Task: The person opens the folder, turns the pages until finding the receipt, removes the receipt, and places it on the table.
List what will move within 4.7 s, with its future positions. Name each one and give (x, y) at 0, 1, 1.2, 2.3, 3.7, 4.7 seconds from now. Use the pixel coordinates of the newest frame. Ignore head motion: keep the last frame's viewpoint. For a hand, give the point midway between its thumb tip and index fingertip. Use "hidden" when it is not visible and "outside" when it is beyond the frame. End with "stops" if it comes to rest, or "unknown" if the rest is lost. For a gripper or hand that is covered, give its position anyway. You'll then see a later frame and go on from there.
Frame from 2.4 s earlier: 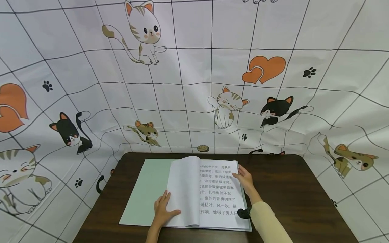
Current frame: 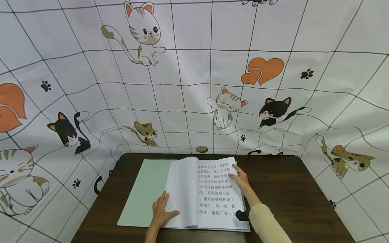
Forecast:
left hand: (172, 202) (172, 201) (172, 202) (172, 201) (172, 202) (180, 192)
right hand: (229, 169) (227, 174) (227, 174) (227, 183) (224, 184) (221, 189)

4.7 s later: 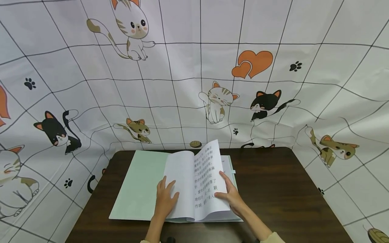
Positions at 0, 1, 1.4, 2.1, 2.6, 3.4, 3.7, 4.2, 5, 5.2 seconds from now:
white page with Chinese text: (208, 182) (205, 178) (205, 178) (202, 179) (200, 181) (198, 182) (195, 184) (192, 185) (180, 185) (178, 186)
left hand: (175, 187) (210, 177) (211, 176) (207, 174) (202, 171) (193, 177) (189, 179) (186, 184) (179, 191) (175, 191)
right hand: (215, 182) (208, 184) (208, 183) (204, 186) (203, 188) (201, 189) (203, 188) (215, 179) (227, 174) (227, 171)

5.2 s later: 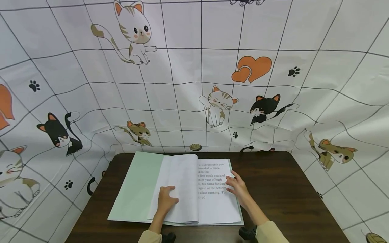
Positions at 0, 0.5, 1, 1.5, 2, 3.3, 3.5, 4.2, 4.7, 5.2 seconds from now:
white page with English text: (216, 190) (216, 190) (216, 190) (216, 190) (208, 187) (207, 185) stops
left hand: (174, 193) (167, 192) (163, 192) (166, 194) (163, 196) stops
right hand: (227, 174) (227, 170) (225, 169) (223, 171) (224, 168) (224, 165) (223, 165) (222, 168) (222, 169) (222, 172)

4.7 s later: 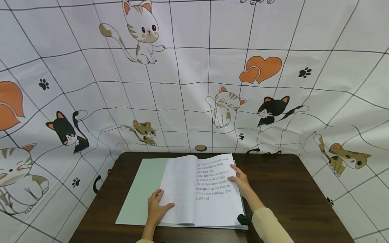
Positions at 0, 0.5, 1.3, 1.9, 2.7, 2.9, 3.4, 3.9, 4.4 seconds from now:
white page with English text: (217, 190) (217, 189) (217, 190) (216, 188) (211, 185) stops
right hand: (227, 170) (227, 174) (226, 181) (223, 180) (214, 177) (214, 178) (214, 179) stops

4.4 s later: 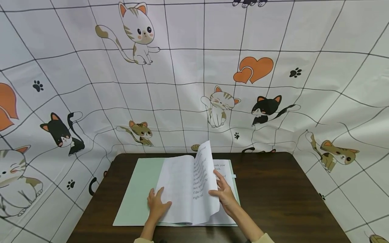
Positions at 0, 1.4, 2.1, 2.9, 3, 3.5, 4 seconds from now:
white page with English text: (205, 184) (203, 182) (202, 184) (200, 185) (199, 185) (195, 187) (186, 189)
left hand: (165, 194) (211, 173) (205, 174) (200, 180) (198, 180) (188, 184) (178, 185)
right hand: (209, 180) (204, 181) (202, 183) (201, 184) (201, 184) (204, 184) (211, 186)

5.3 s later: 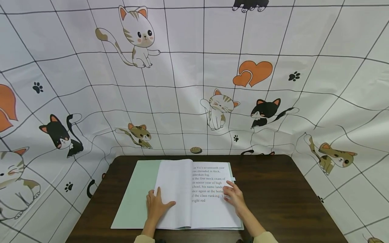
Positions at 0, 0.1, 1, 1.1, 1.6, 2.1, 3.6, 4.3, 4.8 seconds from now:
white page with English text: (213, 194) (213, 194) (213, 194) (213, 194) (213, 194) (213, 194) (208, 183) (208, 187) (209, 191)
right hand: (223, 184) (224, 183) (231, 168) (231, 169) (233, 166) (230, 166) (223, 166) (222, 172) (220, 174)

